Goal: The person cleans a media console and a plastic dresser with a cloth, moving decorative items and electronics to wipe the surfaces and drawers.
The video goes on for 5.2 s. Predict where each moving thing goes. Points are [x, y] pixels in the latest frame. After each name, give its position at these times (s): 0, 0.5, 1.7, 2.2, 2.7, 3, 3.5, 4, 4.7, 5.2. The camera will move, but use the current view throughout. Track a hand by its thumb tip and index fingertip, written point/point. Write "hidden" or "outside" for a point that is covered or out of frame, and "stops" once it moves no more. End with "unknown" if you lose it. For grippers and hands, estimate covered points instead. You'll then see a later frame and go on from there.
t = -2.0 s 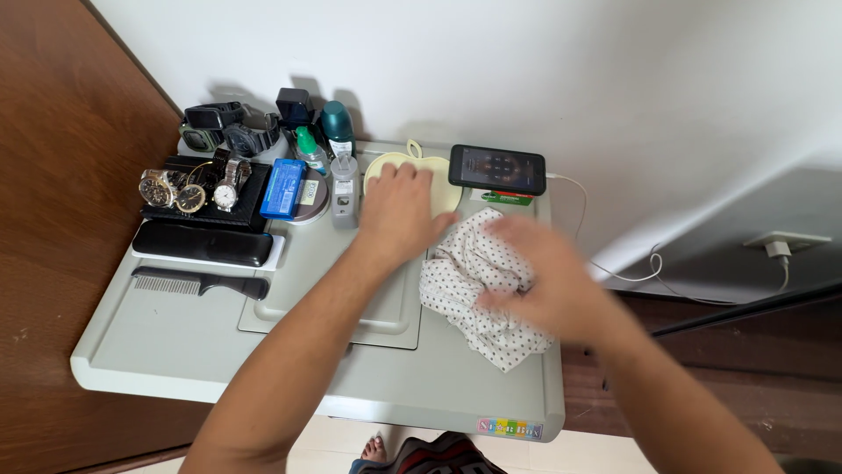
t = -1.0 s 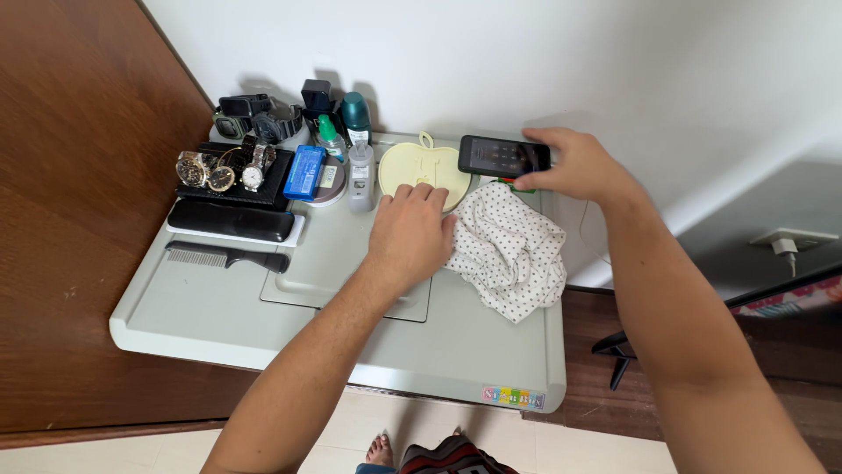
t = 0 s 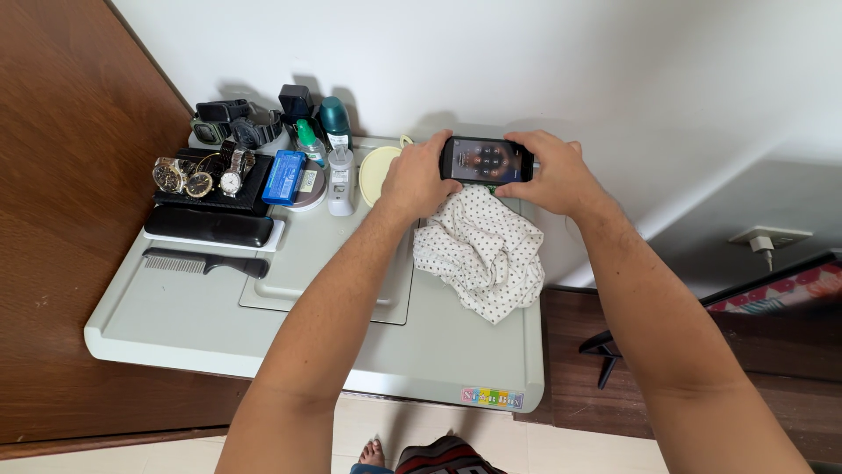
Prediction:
white polka-dot cloth: [480, 253] [480, 253] [480, 253] [469, 255] [389, 361] [255, 383] [294, 334] [378, 347] [280, 372] [96, 409]
black comb: [205, 262] [205, 262] [205, 262] [205, 262] [205, 262] [205, 262] [205, 262] [205, 262] [186, 295] [87, 292]
left hand: [457, 191]/[445, 134] [466, 190]/[442, 147] [463, 190]/[439, 149] [425, 221]/[415, 205] [332, 277]/[340, 246] [196, 334]/[190, 301] [176, 333]/[166, 291] [188, 317]/[178, 279] [168, 326]/[172, 299] [50, 334]/[69, 308]
right hand: [499, 198]/[508, 140] [536, 185]/[537, 170] [540, 171]/[539, 166] [450, 305]/[451, 241] [417, 393]/[416, 341] [291, 416]/[311, 355] [308, 347]/[339, 298] [366, 349]/[396, 310] [331, 397]/[328, 325] [104, 426]/[111, 348]

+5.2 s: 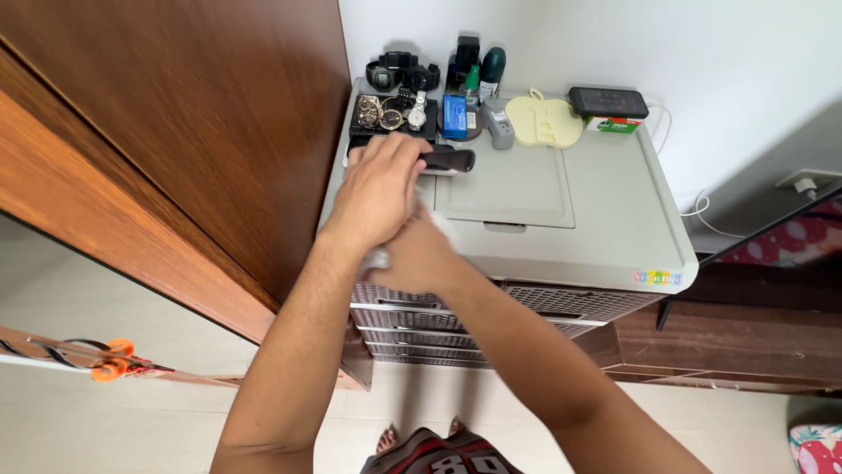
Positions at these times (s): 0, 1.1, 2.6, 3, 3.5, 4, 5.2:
white polka-dot cloth: [414, 234] [561, 234] [500, 200] [534, 206] [490, 174] [349, 169] [499, 188]
black comb: [410, 155] [365, 186] [360, 200] stops
long black case with white base: [418, 159] [418, 159] [394, 162] [389, 178] [378, 213] [371, 239] [368, 166]
left hand: [419, 165]/[424, 152] [386, 197]/[389, 186] [391, 180]/[394, 148] [390, 200]/[391, 170] [394, 239]/[382, 206] [383, 267]/[373, 232] [373, 186]/[386, 156]
right hand: [376, 277]/[373, 224] [504, 286]/[530, 231] [498, 235]/[484, 199] [529, 248]/[523, 206] [496, 216]/[492, 183] [354, 188]/[333, 173] [501, 219]/[484, 192]

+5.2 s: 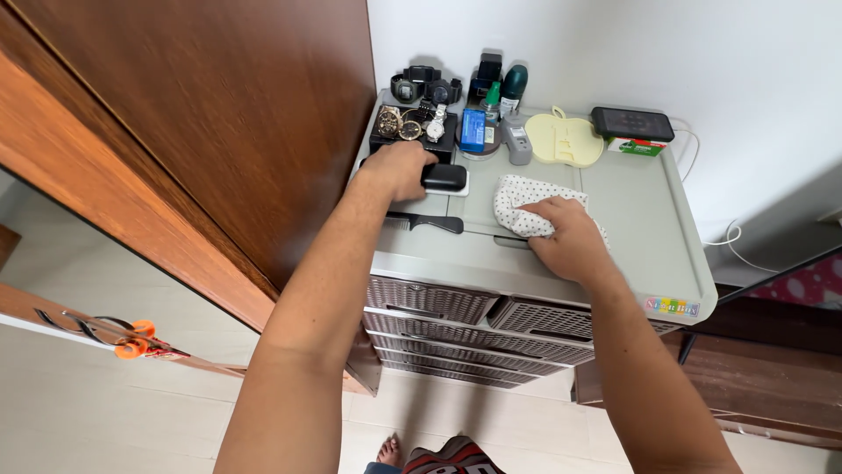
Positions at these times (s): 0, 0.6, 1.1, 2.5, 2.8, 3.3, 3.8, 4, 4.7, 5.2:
white polka-dot cloth: [537, 208] [547, 207] [546, 206] [460, 246] [606, 263] [471, 264] [471, 264] [471, 264] [471, 264] [534, 264]
black comb: [412, 221] [412, 221] [412, 221] [403, 195] stops
long black case with white base: [414, 176] [424, 162] [412, 174] stops
left hand: [417, 196]/[432, 168] [410, 172]/[414, 159] [407, 170]/[416, 144] [420, 189]/[396, 162] [418, 198]/[395, 168] [399, 158]/[366, 113] [390, 151]/[377, 124] [391, 153]/[377, 125] [399, 174]/[384, 146] [409, 251]/[399, 225]
right hand: [537, 239]/[522, 210] [538, 235]/[525, 206] [537, 237]/[524, 206] [438, 291]/[438, 250] [549, 271]/[582, 252] [442, 195]/[444, 169] [403, 162]/[406, 142] [408, 164]/[408, 143] [436, 167]/[441, 147] [512, 298]/[532, 256]

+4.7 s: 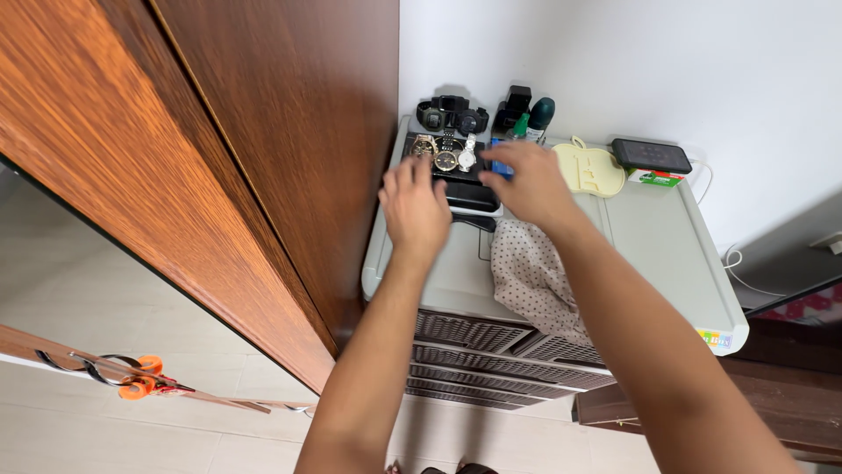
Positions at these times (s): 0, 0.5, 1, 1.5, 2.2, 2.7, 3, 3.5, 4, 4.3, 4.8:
white polka-dot cloth: [537, 276] [591, 277] [504, 275] [589, 277] [541, 296] [518, 276] [509, 356] [504, 355] [554, 338] [405, 286] [591, 322]
left hand: [441, 184]/[427, 155] [458, 265]/[446, 237] [486, 277]/[470, 238] [462, 291]/[443, 245] [456, 294]/[439, 248] [465, 295]/[449, 248] [474, 301]/[456, 254] [468, 304]/[452, 255] [459, 321]/[451, 267] [477, 375]/[483, 319] [481, 378]/[487, 316]
right hand: [481, 177]/[484, 157] [562, 312]/[579, 269] [439, 309]/[444, 262] [521, 285]/[539, 251] [527, 308]/[548, 277] [477, 295]/[483, 267] [499, 352]/[509, 336] [524, 340]/[537, 336] [571, 345]/[580, 339] [430, 318]/[440, 303] [541, 308]/[569, 297]

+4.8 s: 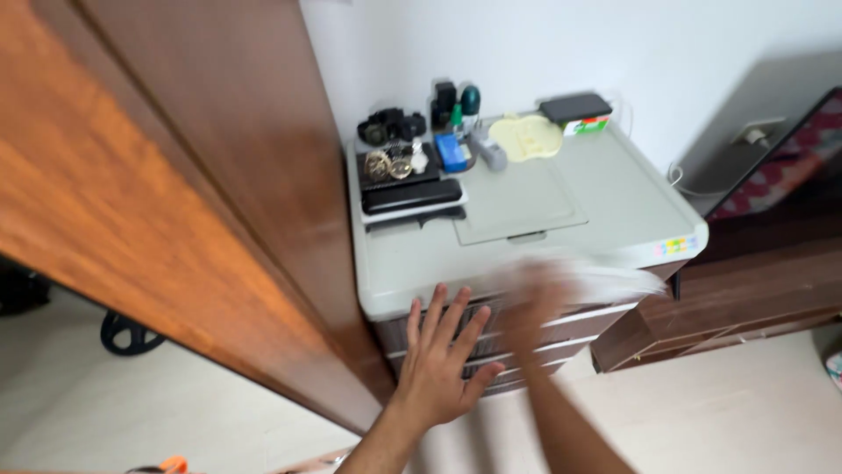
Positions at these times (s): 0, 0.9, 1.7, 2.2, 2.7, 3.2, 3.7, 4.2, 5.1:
white polka-dot cloth: [572, 282] [692, 274] [547, 333] [417, 356] [467, 338] [423, 329] [406, 332] [518, 345] [601, 305]
left hand: [500, 365]/[484, 306] [480, 306]/[447, 257] [504, 355]/[499, 323] [495, 370]/[489, 338] [488, 390]/[481, 355] [491, 404]/[492, 371] [503, 383]/[500, 349] [500, 382]/[494, 348] [489, 394]/[483, 362]
right hand: [526, 287]/[546, 268] [659, 272]/[672, 267] [575, 314]/[560, 312] [478, 344]/[459, 347] [486, 321]/[469, 327] [422, 349]/[428, 330] [451, 342]/[461, 326] [513, 338]/[516, 334] [593, 299]/[607, 299]

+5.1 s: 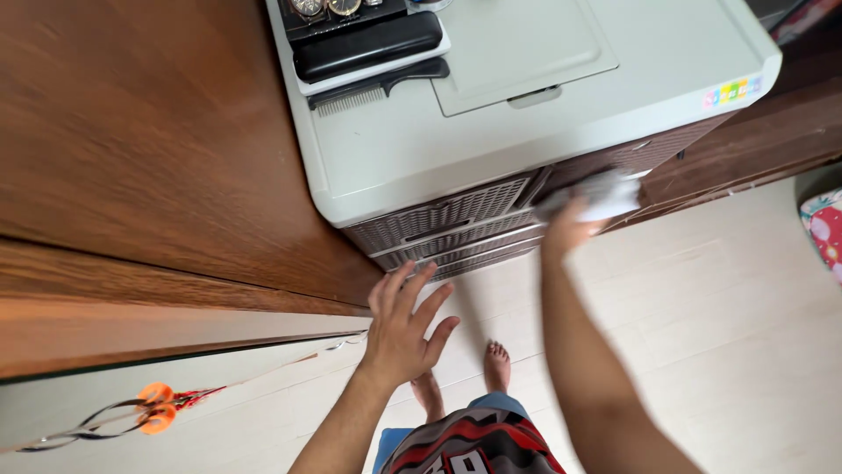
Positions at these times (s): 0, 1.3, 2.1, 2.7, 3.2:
white polka-dot cloth: [592, 199] [603, 202] [412, 270] [426, 300] [532, 273]
left hand: [456, 319]/[450, 285] [460, 311]/[450, 287] [431, 321]/[393, 293] [419, 312]/[383, 288] [413, 303]/[390, 284]
right hand: [584, 192]/[600, 191] [582, 206]/[612, 201] [406, 296]/[407, 280] [423, 312]/[420, 303] [502, 276]/[518, 265]

